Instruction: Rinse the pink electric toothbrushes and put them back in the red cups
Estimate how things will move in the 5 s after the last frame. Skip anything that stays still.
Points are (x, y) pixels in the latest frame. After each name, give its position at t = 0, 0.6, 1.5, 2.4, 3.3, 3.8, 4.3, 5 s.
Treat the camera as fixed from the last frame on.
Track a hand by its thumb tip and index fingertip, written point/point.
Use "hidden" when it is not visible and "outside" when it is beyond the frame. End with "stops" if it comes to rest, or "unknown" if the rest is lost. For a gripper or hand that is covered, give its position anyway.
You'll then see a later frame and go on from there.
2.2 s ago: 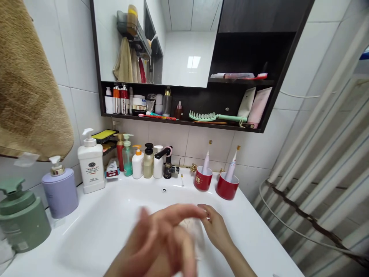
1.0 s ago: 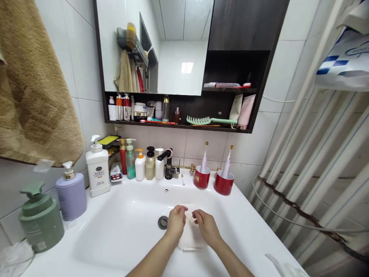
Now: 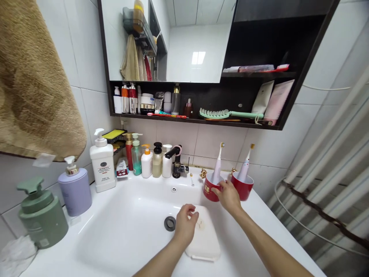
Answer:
red cup with gold ornament: (212, 188) (203, 220) (202, 214) stops
pink and blue electric toothbrush: (217, 172) (203, 207) (192, 218) (199, 222) (226, 250) (207, 222) (201, 215) (214, 239)
white toothbrush head: (221, 150) (200, 173) (174, 177) (188, 172) (235, 188) (196, 179) stops
white toothbrush head: (192, 179) (192, 179) (192, 179) (192, 179) (192, 179) (192, 179) (203, 183) (230, 193)
left hand: (196, 213)/(196, 209) (202, 190)/(203, 188) (180, 186)/(181, 187) (188, 192)/(197, 198) (217, 222)/(228, 244) (201, 206)/(213, 222) (194, 200)/(208, 214) (212, 217)/(222, 235)
right hand: (214, 188)/(216, 188) (206, 226)/(206, 227) (193, 226)/(191, 222) (196, 220)/(194, 229) (227, 192)/(223, 195) (197, 179)/(197, 179) unknown

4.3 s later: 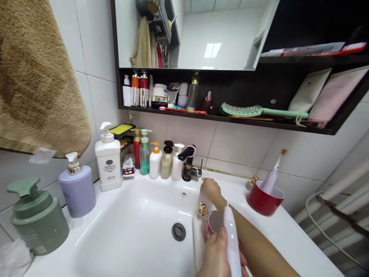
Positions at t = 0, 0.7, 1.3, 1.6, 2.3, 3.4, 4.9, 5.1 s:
red cup with gold ornament: (214, 225) (214, 225) (214, 225) (214, 225) (214, 225) (222, 236) (234, 189) (234, 189)
pink and blue electric toothbrush: (232, 245) outside outside outside outside (235, 219) hidden hidden
white toothbrush head: (224, 193) (268, 215) (269, 215) (267, 214) (263, 209) (247, 179) (237, 147) (237, 147)
left hand: (219, 219)/(234, 237) (245, 247)/(259, 273) (248, 249)/(261, 274) (243, 245)/(259, 274) (244, 245)/(257, 268) (224, 249)/(227, 237) (308, 189)/(260, 141) (362, 221)/(278, 143)

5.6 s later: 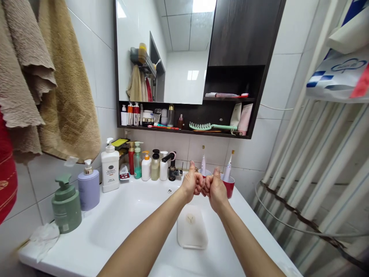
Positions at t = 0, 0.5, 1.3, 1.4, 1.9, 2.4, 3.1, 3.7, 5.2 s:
red cup with gold ornament: (228, 187) (223, 186) (193, 218) (193, 217) (192, 211) stops
pink Hello Kitty electric toothbrush: (228, 172) (226, 170) (189, 199) (188, 201) (181, 194) (179, 201) (178, 204) (179, 209) (179, 216)
white toothbrush head with yellow bristles: (232, 155) (231, 155) (188, 175) (185, 176) (167, 169) (166, 177) (166, 176) (169, 178) (186, 177)
left hand: (190, 161)/(201, 183) (188, 203)/(191, 217) (192, 194)/(192, 190) (189, 194)/(190, 193) (177, 184)/(179, 185) (171, 184)/(172, 185) (171, 184)/(172, 185) (172, 185)/(173, 186) (178, 194)/(186, 202)
right hand: (216, 171)/(209, 189) (222, 181)/(226, 179) (193, 216)/(194, 219) (191, 216)/(192, 220) (186, 202)/(184, 195) (180, 209)/(178, 210) (178, 211)/(176, 214) (178, 212)/(176, 214) (184, 174)/(183, 176)

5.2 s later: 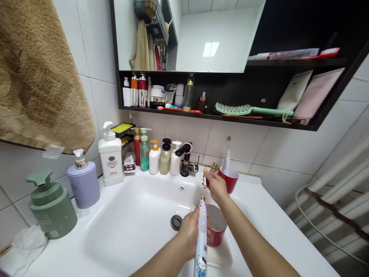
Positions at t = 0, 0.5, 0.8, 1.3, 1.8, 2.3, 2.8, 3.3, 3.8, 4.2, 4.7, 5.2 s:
pink Hello Kitty electric toothbrush: (201, 240) (208, 227) (210, 224) (210, 228) (211, 227) (217, 244) (223, 261) (225, 263) (224, 267) (221, 258) (222, 264) (222, 261)
white toothbrush head: hidden hidden hidden hidden hidden (222, 189) (240, 206) (236, 203) (237, 202) (245, 200) (239, 202) (234, 201)
white toothbrush head with yellow bristles: (205, 177) (197, 180) stops
left hand: (198, 204)/(209, 217) (199, 201)/(213, 219) (200, 204)/(214, 222) (201, 203)/(215, 223) (201, 202)/(215, 221) (209, 212)/(224, 232) (219, 222)/(236, 248) (217, 222)/(237, 248) (218, 223)/(238, 245) (217, 222)/(234, 245) (217, 223)/(235, 248) (216, 221)/(233, 246)
right hand: (203, 173)/(201, 175) (198, 174)/(199, 174) (199, 174)/(201, 174) (196, 180)/(198, 179) (200, 177)/(203, 176) (222, 194)/(218, 198) (236, 206)/(237, 217) (233, 206)/(232, 218) (234, 207)/(230, 218) (241, 204)/(236, 213) (236, 205)/(232, 214) (231, 207)/(226, 217)

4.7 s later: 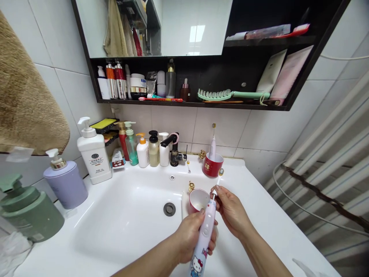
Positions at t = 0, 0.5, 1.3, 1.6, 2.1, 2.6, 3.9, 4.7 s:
red cup with gold ornament: (212, 165) (212, 165) (212, 165) (212, 165) (212, 165) (212, 165) (216, 168) (210, 212)
red cup with gold ornament: (198, 202) (198, 202) (198, 202) (198, 202) (198, 202) hidden (238, 172) (238, 172)
pink and blue electric toothbrush: (213, 149) (213, 149) (213, 149) (213, 149) (213, 149) (213, 149) (213, 152) (213, 182)
pink Hello Kitty electric toothbrush: (204, 238) (204, 235) (206, 232) (204, 232) (209, 188) (213, 191) (240, 155) (239, 155)
white toothbrush head: (218, 182) (214, 182) (217, 180) (218, 178) (231, 154) (218, 162) (243, 134) (242, 134)
white toothbrush head: (214, 130) (214, 130) (214, 130) (214, 130) (214, 130) (214, 130) (215, 132) (227, 148)
left hand: (200, 204)/(216, 223) (199, 202)/(214, 221) (202, 206)/(213, 226) (202, 205)/(212, 226) (199, 199)/(204, 198) unknown
right hand: (217, 186)/(213, 194) (212, 188)/(209, 198) (214, 186)/(210, 195) (214, 187)/(212, 196) (213, 181)/(211, 171) (215, 184)/(212, 175) (242, 154)/(241, 148) (214, 179)/(211, 174)

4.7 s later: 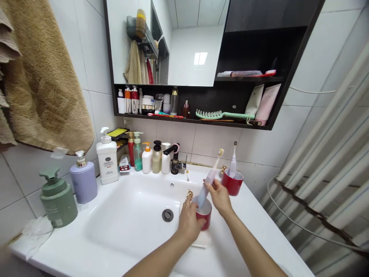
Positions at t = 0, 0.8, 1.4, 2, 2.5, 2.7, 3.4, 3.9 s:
red cup with gold ornament: (202, 215) (200, 207) stops
pink and blue electric toothbrush: (206, 188) (185, 213) (184, 215) (185, 217) (207, 215) (210, 221) (213, 226) (212, 227)
white toothbrush head: (219, 158) (171, 175) (171, 176) (172, 176) (219, 175) (224, 180) (226, 182) (225, 184)
left hand: (200, 219)/(199, 207) (175, 181)/(177, 184) (174, 181)/(176, 184) (175, 181)/(179, 185) (201, 200)/(212, 217) (205, 205)/(216, 225) (207, 207)/(218, 230) (206, 208)/(219, 232)
right hand: (206, 183)/(204, 180) (182, 210)/(179, 209) (181, 209)/(179, 212) (183, 208)/(180, 211) (218, 187)/(213, 185) (224, 186)/(219, 186) (223, 187)/(221, 189) (222, 188)/(222, 189)

